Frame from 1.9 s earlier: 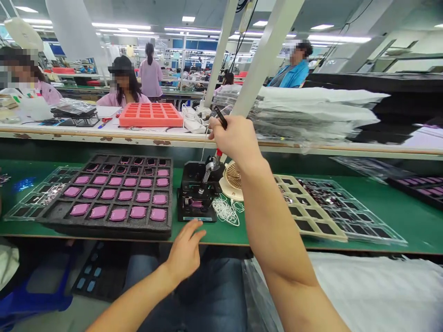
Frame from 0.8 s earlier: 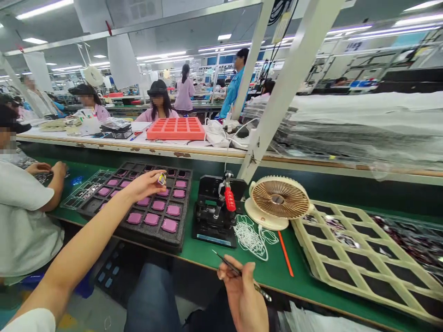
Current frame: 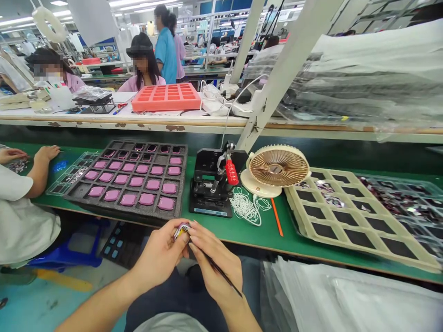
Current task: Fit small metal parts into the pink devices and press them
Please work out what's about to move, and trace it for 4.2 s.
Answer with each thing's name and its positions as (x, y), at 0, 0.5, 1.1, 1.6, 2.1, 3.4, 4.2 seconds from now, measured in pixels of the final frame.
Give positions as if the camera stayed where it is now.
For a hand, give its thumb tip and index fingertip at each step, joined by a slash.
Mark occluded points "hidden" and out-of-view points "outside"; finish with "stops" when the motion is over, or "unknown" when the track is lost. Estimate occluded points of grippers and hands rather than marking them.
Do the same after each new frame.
black tweezers: (216, 267) (220, 269) (268, 213) hidden hidden (350, 220) (225, 259)
pink device: (182, 231) (189, 233) (210, 243) (213, 250) (207, 259) (214, 240) (206, 240)
left hand: (191, 231)/(193, 225) (195, 233)/(198, 224) (208, 235)/(214, 232) (210, 241)/(215, 235) (205, 250)/(210, 244) (207, 228)/(211, 229) (203, 245)/(196, 230)
right hand: (195, 247)/(190, 239) (200, 248)/(197, 242) (262, 205)/(258, 205) (283, 193)/(261, 199) unknown

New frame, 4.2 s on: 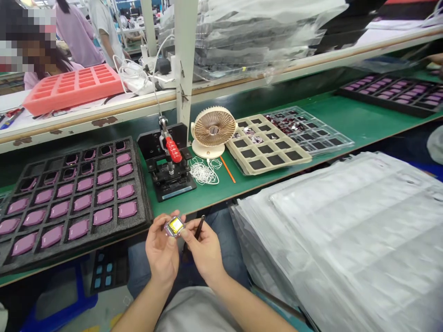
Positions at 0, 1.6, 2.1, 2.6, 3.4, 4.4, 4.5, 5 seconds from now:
black tweezers: (198, 231) outside (381, 250) (217, 231) (207, 258) (204, 231) (204, 228) (223, 189)
pink device: (174, 227) hidden hidden (189, 256) (179, 237) (186, 233) (185, 230) (184, 215)
pink back cover: hidden outside (355, 255) (196, 240) (180, 237) (187, 232) (185, 229) (184, 214)
right hand: (180, 228)/(185, 231) outside unknown

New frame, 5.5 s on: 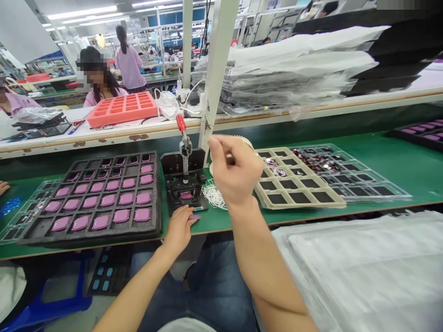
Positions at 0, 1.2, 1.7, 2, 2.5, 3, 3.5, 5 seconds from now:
black tweezers: (229, 160) hidden hidden hidden (173, 118) (193, 166) (215, 222) (203, 248)
red-handled press lever: (181, 124) (181, 124) (181, 124) (181, 124) (187, 127) (186, 167) (191, 172) (191, 172)
pink device: (186, 196) (179, 209) (130, 169) (126, 170) (131, 171) stops
pink device: (116, 172) (116, 172) (116, 172) (116, 172) (116, 172) (116, 172) (115, 171) (170, 235)
left hand: (192, 220)/(197, 218) (193, 204)/(193, 192) unknown
right hand: (209, 156)/(205, 150) (178, 215)/(176, 202) (127, 173)/(131, 167) (123, 173)/(125, 171) (174, 124)/(180, 127) (189, 183)/(183, 173) (224, 206)/(206, 213) (188, 241)/(188, 235)

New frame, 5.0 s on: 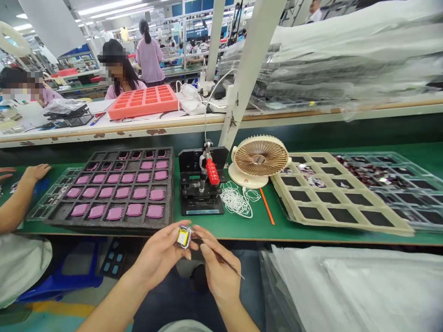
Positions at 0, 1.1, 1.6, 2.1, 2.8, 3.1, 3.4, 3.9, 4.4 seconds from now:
black tweezers: (220, 257) (254, 205) hidden hidden (227, 267) (227, 257) (223, 257) (221, 257) (217, 258)
pink device: (183, 237) (206, 245) (213, 257) (207, 261) (198, 238) (195, 238) (194, 241) (193, 241) (196, 247)
left hand: (181, 231)/(190, 223) (207, 240)/(212, 233) (211, 252)/(217, 244) (204, 253)/(209, 247) (195, 236)/(194, 222) (196, 247)/(191, 230) (196, 251)/(191, 241) stops
right hand: (203, 247)/(204, 241) (251, 205)/(248, 204) (320, 174)/(330, 179) (328, 172)/(345, 172) (206, 254)/(201, 256) (211, 248)/(205, 259) (213, 251)/(207, 259) (210, 248)/(205, 259) (202, 249)/(202, 254)

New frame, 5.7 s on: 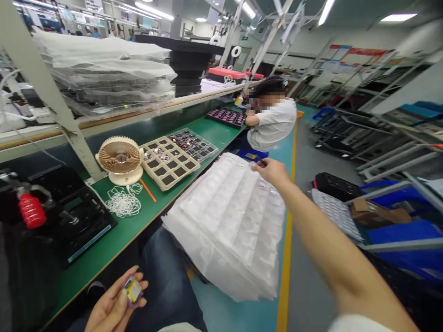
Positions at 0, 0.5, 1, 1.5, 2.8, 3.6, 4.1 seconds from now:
black tweezers: (262, 163) (168, 272) (144, 274) (129, 307) (112, 265) (28, 182) hidden
red-handled press lever: (32, 210) (32, 210) (32, 210) (32, 210) (32, 210) outside (36, 204)
pink device: hidden (131, 300) (99, 318) (96, 305) (99, 292) (90, 246) (81, 271)
pink back cover: (253, 166) (146, 277) (121, 289) (97, 303) (99, 292) (90, 245) (81, 270)
right hand: (253, 170)/(257, 170) (145, 275)/(151, 283) (121, 301)/(128, 291) (106, 313)/(97, 310) (95, 272)/(116, 282) outside (88, 229)/(77, 225)

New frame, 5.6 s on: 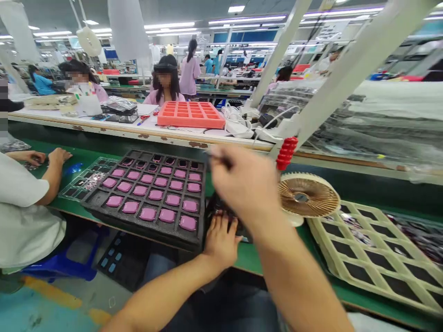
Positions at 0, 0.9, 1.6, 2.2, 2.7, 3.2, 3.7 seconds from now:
black tweezers: (223, 160) (337, 266) (270, 286) (262, 320) (258, 323) (291, 311) (309, 258)
pink device: (152, 168) (150, 167) (162, 189) (209, 265) (210, 267) (215, 264) (225, 283)
left hand: (240, 238)/(237, 218) (160, 173)/(159, 168) (166, 185)/(171, 180) (228, 268)/(222, 256) (230, 273)/(223, 254) (219, 260)/(222, 249) (233, 284)/(232, 269)
right hand: (213, 155)/(212, 151) (300, 232)/(283, 227) (249, 272)/(247, 264) (228, 288)/(231, 278) (228, 288)/(230, 281) (269, 285)/(270, 275) (293, 238)/(282, 243)

